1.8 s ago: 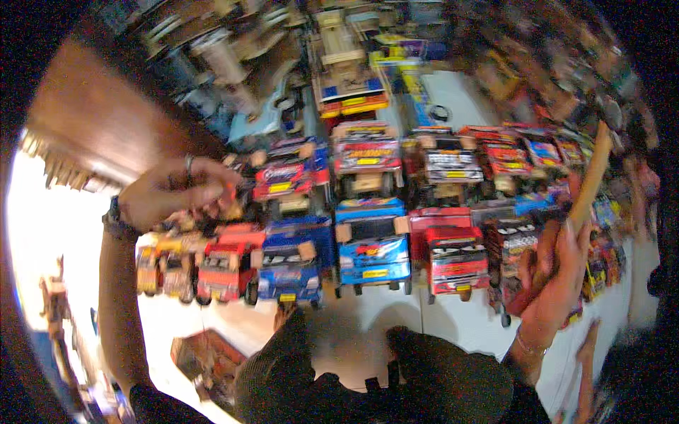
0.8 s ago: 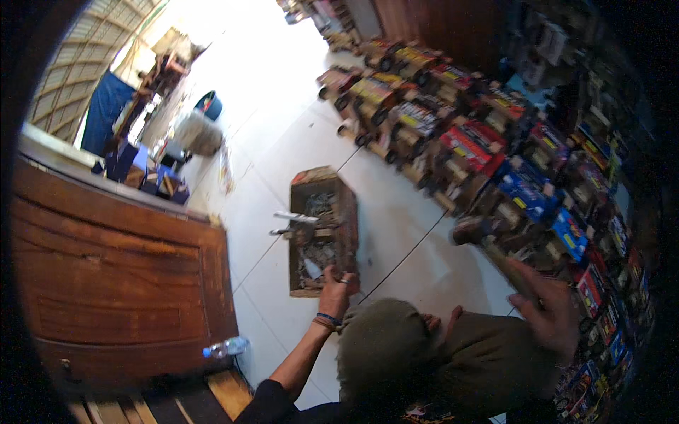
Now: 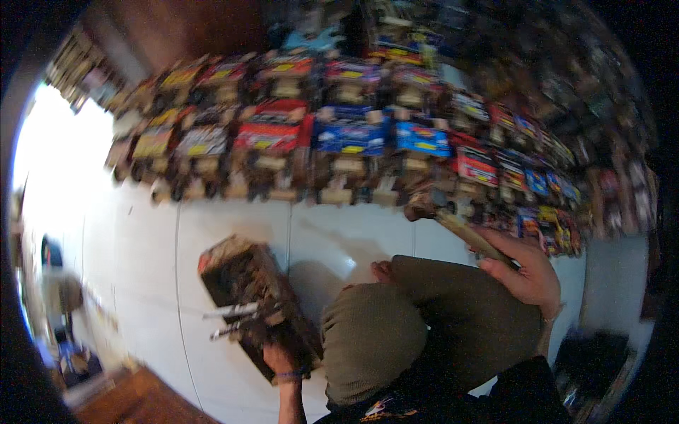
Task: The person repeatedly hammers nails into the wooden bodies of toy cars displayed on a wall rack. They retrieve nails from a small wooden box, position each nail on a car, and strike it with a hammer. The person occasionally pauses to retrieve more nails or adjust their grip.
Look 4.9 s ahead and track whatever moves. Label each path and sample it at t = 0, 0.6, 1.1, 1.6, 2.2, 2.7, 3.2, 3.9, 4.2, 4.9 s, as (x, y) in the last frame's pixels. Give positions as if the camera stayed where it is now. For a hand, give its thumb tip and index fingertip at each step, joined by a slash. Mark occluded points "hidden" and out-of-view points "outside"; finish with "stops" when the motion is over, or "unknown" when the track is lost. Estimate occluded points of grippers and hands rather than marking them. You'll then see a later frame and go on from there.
wooden-handled hammer: (464, 231) (490, 216) (546, 145) (541, 161) (529, 195) (510, 198) (491, 192) (494, 194) (492, 198) (483, 189)
small wooden block: hidden hidden hidden (447, 148) (462, 148) (459, 155) (457, 154) stops
left hand: (288, 337)/(280, 332) (278, 327)/(269, 318) (269, 369)/(253, 362) (448, 154)/(438, 138) (458, 143)/(460, 138) (463, 151)/(458, 148) stops
right hand: (487, 269)/(480, 232) (511, 241)/(498, 213) (562, 170)/(555, 145) (553, 181)/(546, 157) (542, 219)/(538, 195) (516, 220)/(517, 201) (502, 217)/(502, 190) (499, 213)/(500, 186) stops

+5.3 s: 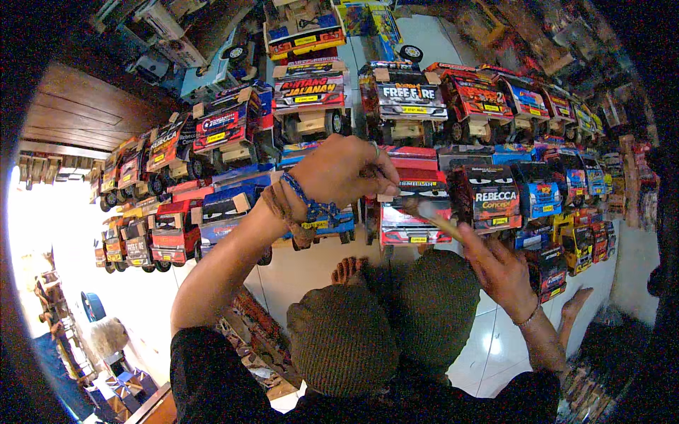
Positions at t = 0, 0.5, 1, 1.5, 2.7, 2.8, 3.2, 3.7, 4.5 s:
wooden-handled hammer: (450, 228) (485, 205) (516, 187) (523, 193) (574, 200) (573, 197) (563, 208) (575, 211) (570, 207)
left hand: (390, 188)/(388, 179) (395, 194)/(391, 173) (251, 373)/(255, 379) (275, 366)/(267, 364) (265, 366)/(259, 364) (266, 365)/(260, 364) (270, 357)/(261, 359) (261, 373)/(253, 370) (253, 374)/(258, 374)
right hand: (469, 256)/(464, 224) (483, 243)/(496, 197) (517, 237)/(523, 194) (518, 263)/(514, 222) (577, 261)/(544, 204) (572, 262)/(544, 206) (560, 234)/(539, 210) (576, 221)/(555, 245) (575, 225)/(559, 190)

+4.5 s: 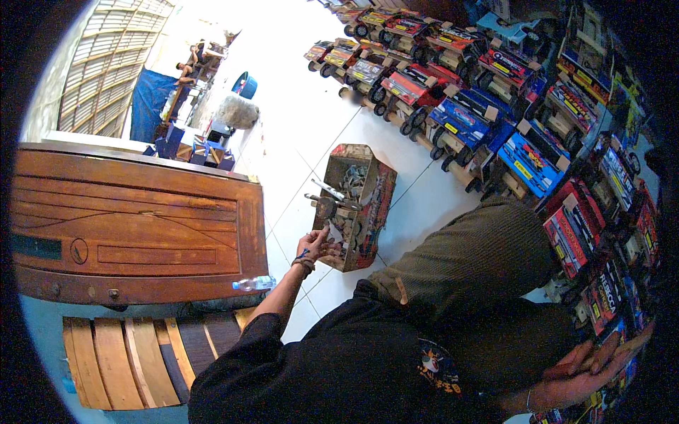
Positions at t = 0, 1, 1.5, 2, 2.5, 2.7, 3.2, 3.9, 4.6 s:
wooden-handled hammer: (632, 346) (616, 384) (579, 396) (587, 368) (590, 330) (591, 343) (586, 325) (622, 369) (626, 353)
small wooden block: hidden (576, 202) (603, 269) (597, 269) (600, 269) (600, 270) (600, 270) hidden hidden
left hand: (326, 229)/(327, 234) (559, 197)/(573, 190) (609, 270)/(611, 262) (601, 267)/(600, 263) (604, 272)/(603, 265) (603, 269)/(603, 263) (603, 271)/(602, 266) (505, 208)/(501, 211) (397, 302)/(383, 281)
right hand: (629, 353)/(635, 333) (597, 393)/(606, 381) (562, 399)/(571, 398) (565, 373)/(583, 372) (564, 360)/(594, 342) (565, 364)/(596, 347) (552, 363)/(590, 340) (593, 371)/(616, 373) unknown

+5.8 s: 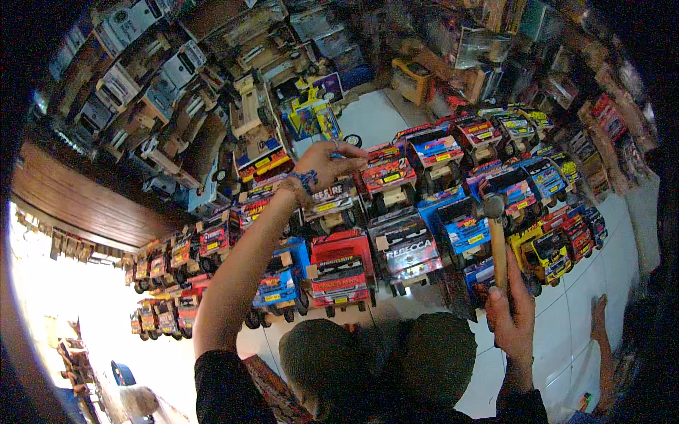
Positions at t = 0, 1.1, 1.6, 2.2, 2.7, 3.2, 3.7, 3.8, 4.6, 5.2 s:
wooden-handled hammer: (498, 249) (417, 177) (407, 169) (410, 169) (408, 178) (414, 163) (422, 167) (429, 166) (347, 289) (354, 281)
left hand: (365, 165)/(363, 160) (372, 163)/(370, 160) (372, 163)/(371, 158) (371, 165)/(370, 160) (373, 166)/(372, 161) (372, 166)/(372, 162) (373, 168)/(372, 163) (373, 167)/(371, 161) (238, 418)/(238, 416) (249, 385)/(247, 383)
right hand: (495, 290)/(508, 248) (428, 208)/(430, 171) (427, 203)/(417, 164) (431, 203)/(421, 165) (424, 213)/(419, 175) (431, 200)/(427, 162) (433, 204)/(436, 167) (438, 206)/(444, 169) (367, 327)/(366, 278) (371, 330)/(372, 287)

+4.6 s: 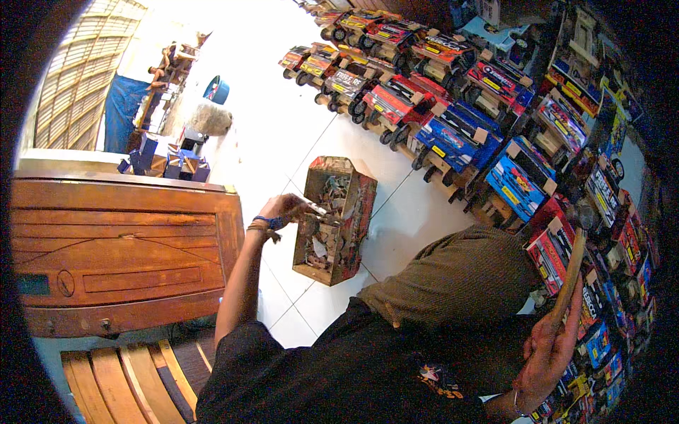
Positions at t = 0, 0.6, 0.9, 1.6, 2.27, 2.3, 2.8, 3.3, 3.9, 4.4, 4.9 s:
wooden-handled hammer: (571, 273) (572, 269) (568, 273) (571, 273) (566, 271) (566, 271) (568, 276) (586, 285) hidden hidden hidden
small metal nail: hidden hidden hidden hidden hidden hidden hidden (355, 155) (581, 314) (573, 318) (569, 317)
left hand: (301, 211)/(301, 209) (332, 189)/(331, 185) (321, 185)/(322, 181) (325, 194)/(331, 183) (330, 188)/(329, 185) (331, 189)/(330, 187) (324, 190)/(321, 190) (345, 156)/(348, 149) (548, 317)/(576, 303) (541, 329)/(555, 324) (539, 320)/(561, 324)
right hand: (553, 318)/(580, 283) (542, 318)/(566, 287) (534, 324)/(571, 284) (542, 316)/(575, 282) (539, 313)/(574, 278) (539, 313)/(573, 278) (532, 316)/(571, 278) (527, 318)/(572, 279) (572, 329)/(591, 314) (568, 326)/(579, 324) (563, 325)/(576, 320)

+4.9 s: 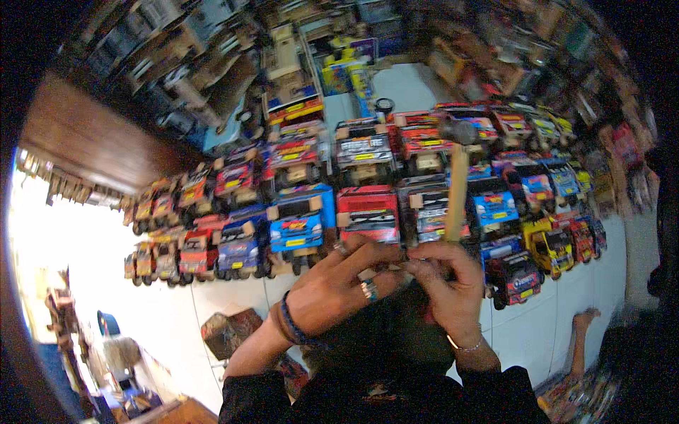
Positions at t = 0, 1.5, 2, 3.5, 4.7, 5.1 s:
wooden-handled hammer: (457, 191) (184, 349) stops
metal pincers: hidden (213, 373) (282, 300) (471, 286) (451, 303) (436, 264)
small metal nail: (405, 261) hidden hidden (449, 265) (442, 250) (387, 228)
left hand: (382, 293)/(399, 275) (207, 376)/(203, 376) (267, 301)/(253, 275) (431, 258)/(440, 240) (414, 255)/(425, 236) (362, 248)/(369, 220)
right hand: (414, 267)/(417, 253) (223, 321)/(219, 309) (266, 318)/(245, 245) (455, 304)/(463, 280) (434, 312)/(424, 319) (434, 275)/(424, 262)

